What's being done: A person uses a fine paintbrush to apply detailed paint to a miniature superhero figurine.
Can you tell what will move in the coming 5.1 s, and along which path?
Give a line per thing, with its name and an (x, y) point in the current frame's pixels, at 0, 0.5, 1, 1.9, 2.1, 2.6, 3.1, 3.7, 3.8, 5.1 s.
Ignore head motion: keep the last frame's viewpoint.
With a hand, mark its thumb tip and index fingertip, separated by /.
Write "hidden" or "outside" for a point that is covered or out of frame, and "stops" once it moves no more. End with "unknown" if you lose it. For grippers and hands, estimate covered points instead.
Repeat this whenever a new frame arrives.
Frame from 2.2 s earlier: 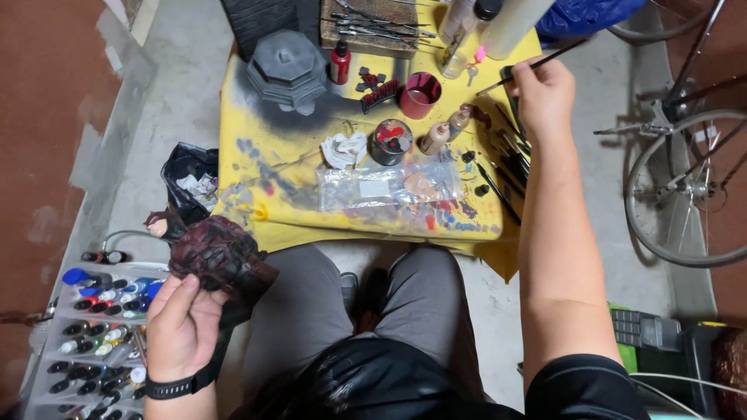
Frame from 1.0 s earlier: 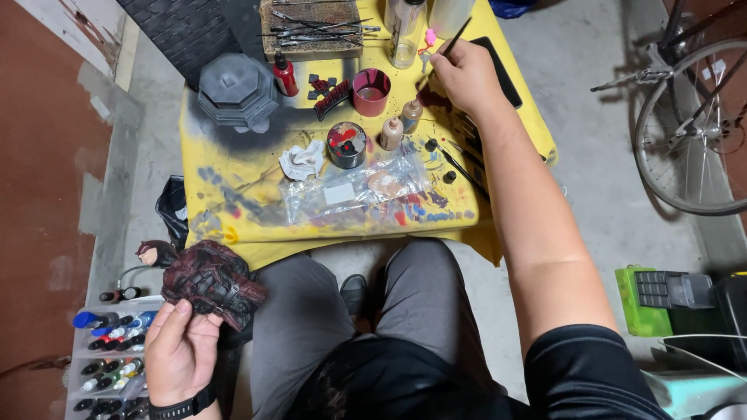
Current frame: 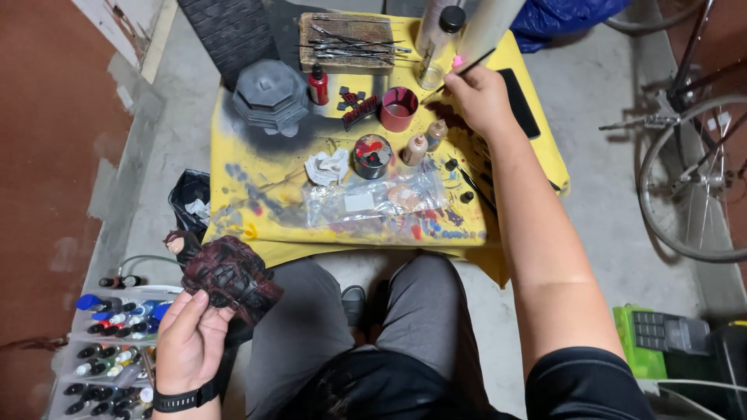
dark red superhero figurine: (228, 274) (227, 279) (228, 278) (249, 282) (257, 281) (278, 288) (280, 305) (277, 305) stops
long black-handled paintbrush: (462, 72) (454, 77) (461, 76) (507, 156) (494, 260) (401, 317) (391, 333) (379, 337) (383, 340) (377, 341)
left hand: (203, 293)/(192, 317) (204, 296)/(217, 280) (216, 297)/(221, 271) (230, 304)/(233, 276) (238, 299)/(244, 267) (259, 306)/(260, 273) (255, 330)/(249, 292) (252, 329)/(246, 292) (253, 327)/(246, 292) (248, 331)/(244, 291)
right hand: (448, 77)/(443, 89) (443, 84)/(458, 100) (449, 80)/(447, 86) (540, 192)/(517, 190) (483, 258)/(479, 240) (369, 315)/(374, 302) (355, 330)/(360, 319) (341, 331)/(345, 321) (343, 335)/(345, 325) (336, 337)/(341, 329)

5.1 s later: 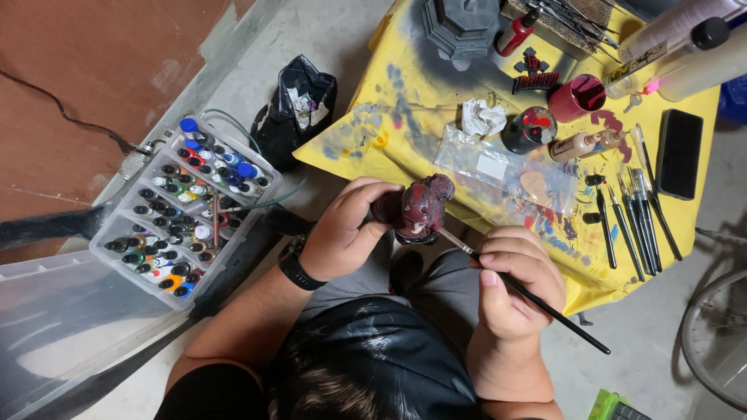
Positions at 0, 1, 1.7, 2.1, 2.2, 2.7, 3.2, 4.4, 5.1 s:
long black-handled paintbrush: (523, 289) (526, 283) (513, 292) (498, 286) (500, 284) (508, 291) (497, 289) (529, 280) (526, 271)
left hand: (386, 218)/(396, 182) (386, 215)/(396, 183) (396, 217)/(395, 181) (396, 218)/(398, 180) (396, 219)/(398, 180) (395, 220)/(396, 182) (396, 221)/(397, 183) (396, 195)/(409, 189) (398, 197)/(401, 192)
right hand: (481, 266)/(482, 262) (488, 261)/(487, 254) (473, 268)/(475, 262) (461, 263)/(464, 257) (464, 262)/(467, 255) (469, 268)/(472, 261) (460, 267)/(461, 260) (495, 256)/(498, 251) (492, 246)/(497, 243)

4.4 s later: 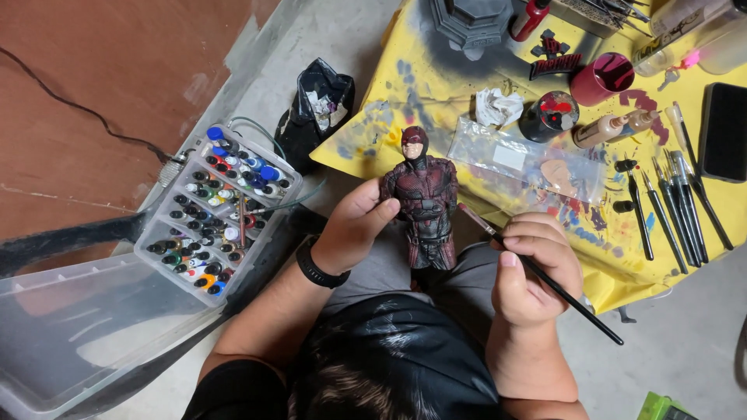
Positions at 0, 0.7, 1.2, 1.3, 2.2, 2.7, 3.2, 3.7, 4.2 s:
dark red superhero figurine: (424, 201) (422, 196) (420, 193) (419, 193) (418, 192) (415, 210) (415, 215) stops
long black-handled paintbrush: (540, 274) (538, 265) (539, 262) (536, 264) (551, 259) (558, 261) (558, 260) (540, 251) (544, 250)
left hand: (402, 192)/(415, 186) (406, 195)/(410, 189) (405, 194)/(408, 184) (404, 193)/(405, 184) (401, 193)/(405, 177) (388, 200)/(404, 181) (390, 203)/(407, 190) stops
right hand: (504, 250)/(508, 245) (502, 241)/(508, 237) (503, 240)/(511, 236) (501, 240)/(509, 236) (517, 238)/(526, 234) (522, 242)/(528, 239) (523, 241)/(526, 238) (505, 237)/(508, 233) (508, 234)/(511, 231)

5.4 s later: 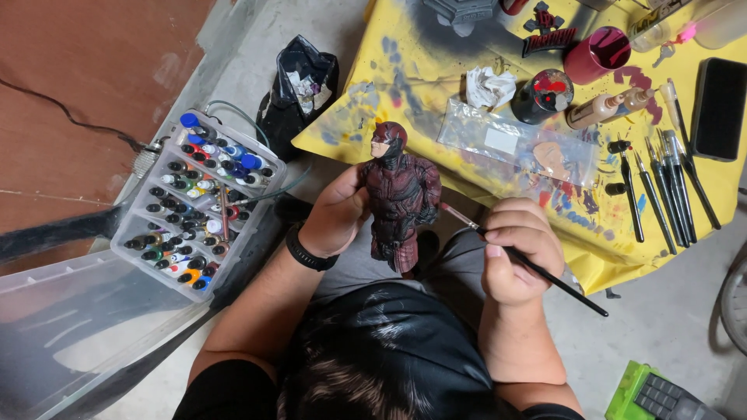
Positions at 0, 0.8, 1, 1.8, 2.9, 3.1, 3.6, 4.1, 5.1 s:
dark red superhero figurine: (398, 195) (398, 196) (399, 196) (398, 199) (414, 201) (413, 202) (414, 191) (411, 184) (413, 185)
long black-handled paintbrush: (524, 259) (521, 260) (516, 258) (529, 243) (541, 249) (531, 259) (508, 267) (482, 262) (507, 259)
left hand: (379, 183)/(393, 171) (382, 181)/(394, 173) (380, 181)/(394, 174) (380, 184)/(391, 183) (391, 200)/(391, 178) (399, 205)/(384, 176) (400, 213)/(389, 183) (402, 214)/(397, 187) (404, 212)/(400, 188)
right hand: (485, 242)/(489, 238) (482, 242)/(480, 238) (480, 241)/(479, 239) (495, 230)/(499, 227) (512, 239)/(514, 230) (500, 247)/(506, 238) (473, 249)/(476, 242) (448, 241)/(448, 236) (470, 237)/(471, 232)

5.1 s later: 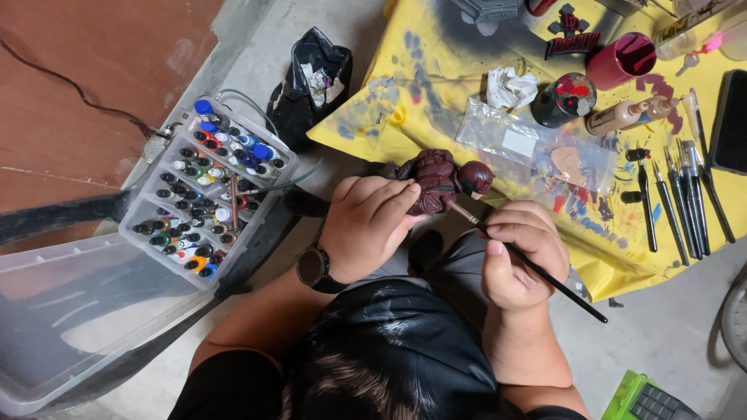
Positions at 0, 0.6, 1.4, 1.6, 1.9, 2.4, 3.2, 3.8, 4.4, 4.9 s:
dark red superhero figurine: (433, 182) (434, 182) (436, 184) (437, 184) (436, 185) (426, 199) (427, 208) (425, 218) stops
long black-handled paintbrush: (526, 261) (519, 259) (524, 260) (526, 261) (523, 259) (573, 262) (565, 249) (565, 239) (567, 238) (557, 232)
left hand: (421, 208)/(420, 184) (421, 210)/(421, 187) (422, 213)/(417, 185) (423, 213)/(418, 185) (421, 213)/(417, 185) (411, 202)/(402, 176) (399, 194)/(410, 177) (400, 200)/(411, 179) stops
right hand: (490, 238)/(490, 232) (486, 238)/(483, 233) (489, 238)/(489, 233) (490, 237)/(490, 232) (487, 235)/(487, 231) (545, 245)/(546, 239) (530, 227)/(530, 227) (529, 225)/(530, 225) (527, 226)/(530, 224) (521, 223)/(522, 220)

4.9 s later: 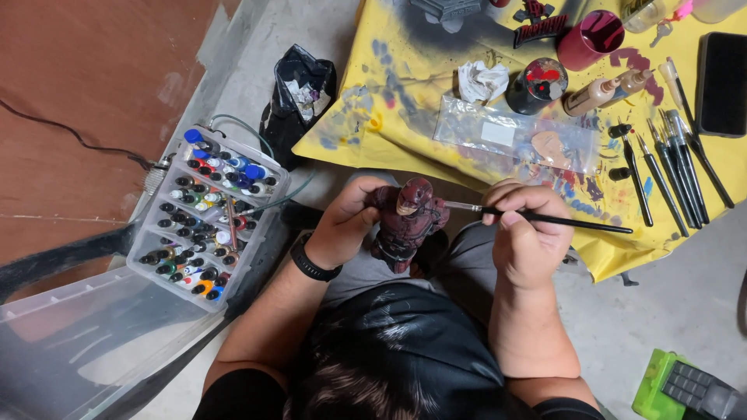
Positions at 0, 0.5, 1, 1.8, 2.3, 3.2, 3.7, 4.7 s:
dark red superhero figurine: (405, 220) (404, 197) (396, 184) (392, 164) (390, 155) (397, 165) (395, 151) (333, 91)
long black-handled paintbrush: (536, 217) (546, 218) (532, 225) (473, 223) (461, 216) (474, 242) (477, 230) (502, 245)
left hand: (373, 205)/(389, 186) (378, 192)/(383, 175) (375, 185)/(372, 168) (373, 175)/(362, 166) (374, 171)/(360, 166) (388, 183)/(373, 153) (382, 180)/(374, 164) (333, 89)/(329, 69)
right hand: (499, 212)/(501, 209) (515, 208)/(519, 205) (501, 210)/(506, 207) (440, 219)/(452, 202) (407, 221)/(454, 189) (412, 229)/(460, 226) (420, 226)/(477, 206) (451, 244)/(488, 227)

